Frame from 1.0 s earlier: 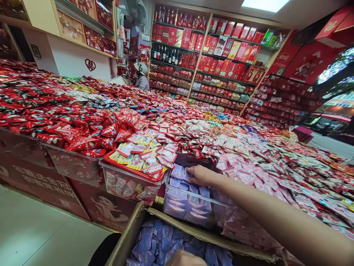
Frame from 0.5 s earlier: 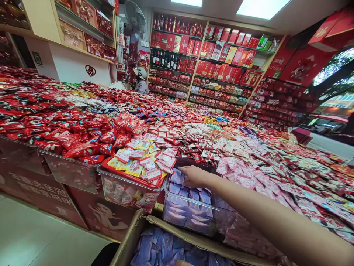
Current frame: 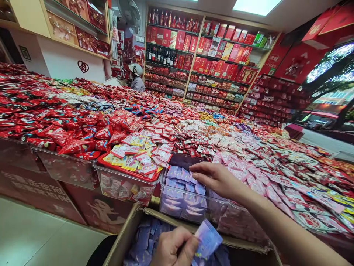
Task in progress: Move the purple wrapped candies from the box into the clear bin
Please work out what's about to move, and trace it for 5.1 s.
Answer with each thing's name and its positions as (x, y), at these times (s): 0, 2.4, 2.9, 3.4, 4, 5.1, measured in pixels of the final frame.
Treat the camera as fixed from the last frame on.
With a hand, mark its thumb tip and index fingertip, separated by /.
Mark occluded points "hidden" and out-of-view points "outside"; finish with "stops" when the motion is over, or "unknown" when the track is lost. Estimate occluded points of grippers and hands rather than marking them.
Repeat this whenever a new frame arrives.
purple wrapped candy: (207, 238) hidden hidden outside (211, 263) (209, 255)

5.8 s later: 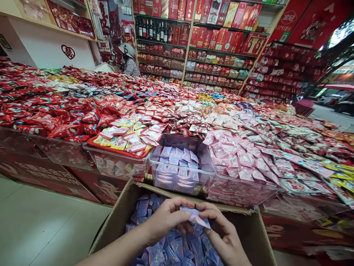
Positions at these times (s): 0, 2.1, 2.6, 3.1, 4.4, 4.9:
purple wrapped candy: (195, 217) (186, 149) (172, 152) (173, 153) (175, 151) (175, 151)
left hand: (193, 212)/(194, 209) (199, 241)/(203, 226) unknown
right hand: (205, 226)/(201, 218) (190, 145)/(192, 146) (175, 148)/(176, 150) (173, 152)/(176, 154) (176, 157)/(174, 151) unknown

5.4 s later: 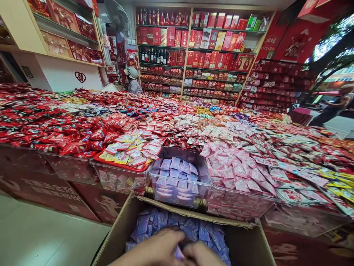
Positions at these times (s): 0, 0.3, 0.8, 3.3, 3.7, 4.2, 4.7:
purple wrapped candy: (179, 253) (187, 231) (194, 232) (187, 166) stops
purple wrapped candy: hidden (193, 246) (190, 249) (179, 227) (186, 215) (191, 217) (190, 217)
left hand: outside/(186, 247) (192, 236)/(192, 230) (195, 233)/(195, 231) (179, 227)/(183, 211) (183, 218)/(183, 203) (185, 213)/(183, 206) (185, 219)/(183, 205)

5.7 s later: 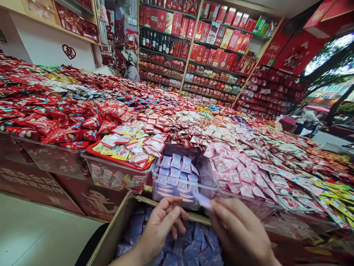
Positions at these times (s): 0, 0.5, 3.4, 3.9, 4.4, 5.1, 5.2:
purple wrapped candy: (202, 199) hidden (188, 165) stops
purple wrapped candy: hidden hidden hidden hidden (212, 209) (199, 200) (199, 201)
left hand: (181, 209)/(183, 203) (192, 246)/(197, 238) unknown
right hand: (213, 216)/(205, 206) (190, 166)/(190, 168) unknown

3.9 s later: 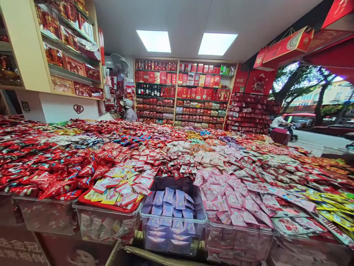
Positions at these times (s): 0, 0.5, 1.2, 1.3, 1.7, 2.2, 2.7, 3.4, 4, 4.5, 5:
purple wrapped candy: hidden (198, 248) (190, 240) (190, 241) (192, 256) (207, 231) (164, 203) (163, 202) (162, 190) (160, 195) (160, 195)

